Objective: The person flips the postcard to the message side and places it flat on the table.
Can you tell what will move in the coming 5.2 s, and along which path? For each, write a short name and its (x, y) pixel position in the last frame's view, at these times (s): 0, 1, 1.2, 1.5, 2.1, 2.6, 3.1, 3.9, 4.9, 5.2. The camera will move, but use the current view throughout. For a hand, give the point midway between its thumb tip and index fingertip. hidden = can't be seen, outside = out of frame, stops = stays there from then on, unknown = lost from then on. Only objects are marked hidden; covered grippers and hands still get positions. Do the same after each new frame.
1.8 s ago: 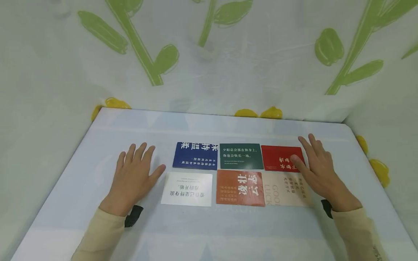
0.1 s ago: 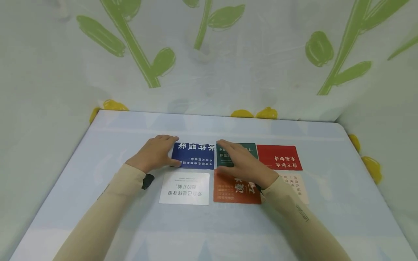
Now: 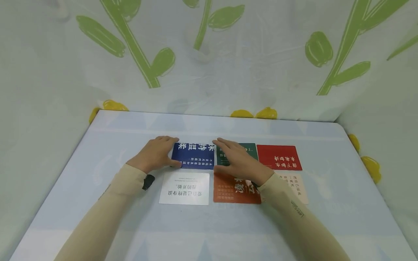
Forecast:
navy blue postcard with white back: (193, 156) (193, 155) (193, 155) (192, 154) (192, 154) (192, 154) (191, 155) (191, 156) (192, 149) (193, 146)
left hand: (177, 153) (178, 154) (179, 153) (179, 153) (178, 152) (177, 152) (169, 145) (168, 152) (168, 147) (172, 146)
right hand: (212, 156) (204, 156) (204, 156) (204, 152) (210, 146) (211, 147) (210, 148) (211, 157) (214, 150) (212, 149)

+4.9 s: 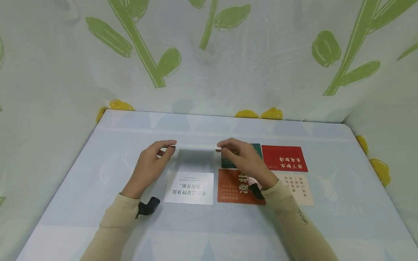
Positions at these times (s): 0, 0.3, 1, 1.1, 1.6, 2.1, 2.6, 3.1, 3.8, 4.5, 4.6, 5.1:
navy blue postcard with white back: (197, 149) (197, 145) (197, 149) (197, 152) stops
left hand: (173, 146) (177, 146) (179, 151) (179, 152) (178, 155) (179, 157) stops
right hand: (218, 150) (217, 149) (212, 157) stops

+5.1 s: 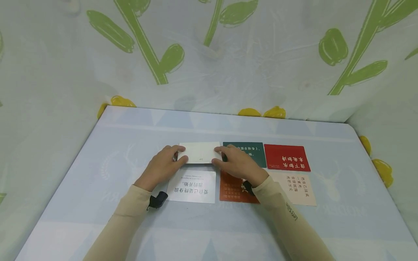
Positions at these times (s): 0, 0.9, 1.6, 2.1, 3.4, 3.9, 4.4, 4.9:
left hand: (184, 155) (185, 152) (185, 154) (184, 160) (176, 172) (175, 176) (176, 179) (175, 181)
right hand: (212, 158) (214, 155) (215, 149) (224, 146) (240, 152) (236, 162) (224, 174) (216, 180)

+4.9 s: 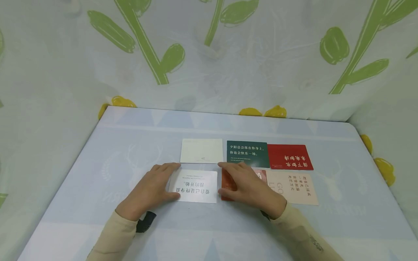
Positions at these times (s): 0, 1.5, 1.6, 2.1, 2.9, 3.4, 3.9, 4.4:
right hand: (217, 180) (211, 181) stops

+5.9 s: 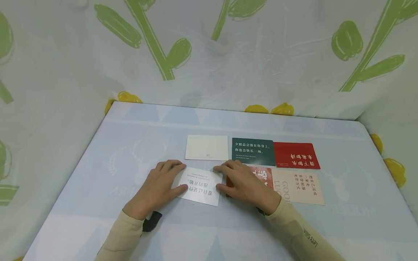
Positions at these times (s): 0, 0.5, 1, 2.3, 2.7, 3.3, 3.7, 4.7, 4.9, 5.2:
right hand: (214, 180) (215, 181) (219, 177) (216, 179) (215, 180) (214, 182) (213, 182) (220, 185) stops

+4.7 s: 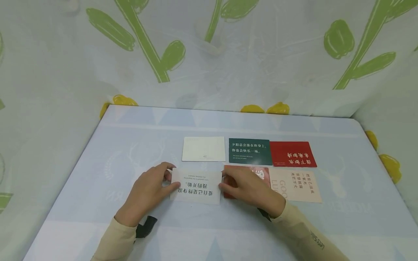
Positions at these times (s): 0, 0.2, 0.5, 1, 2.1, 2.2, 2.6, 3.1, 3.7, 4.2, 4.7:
white postcard with dark lettering: (196, 187) (197, 186) (197, 185) (197, 181) (202, 166) (203, 164) (203, 163) (203, 166) (201, 166) (200, 168) (200, 169)
left hand: (174, 178) (175, 177) (174, 181) (173, 180) (179, 171) (179, 170) (177, 168) (177, 168) (176, 169) (176, 171) (177, 173)
right hand: (218, 186) (219, 186) (221, 185) (219, 182) (225, 168) (227, 167) (229, 165) (228, 167) (223, 169) (221, 172) (220, 175)

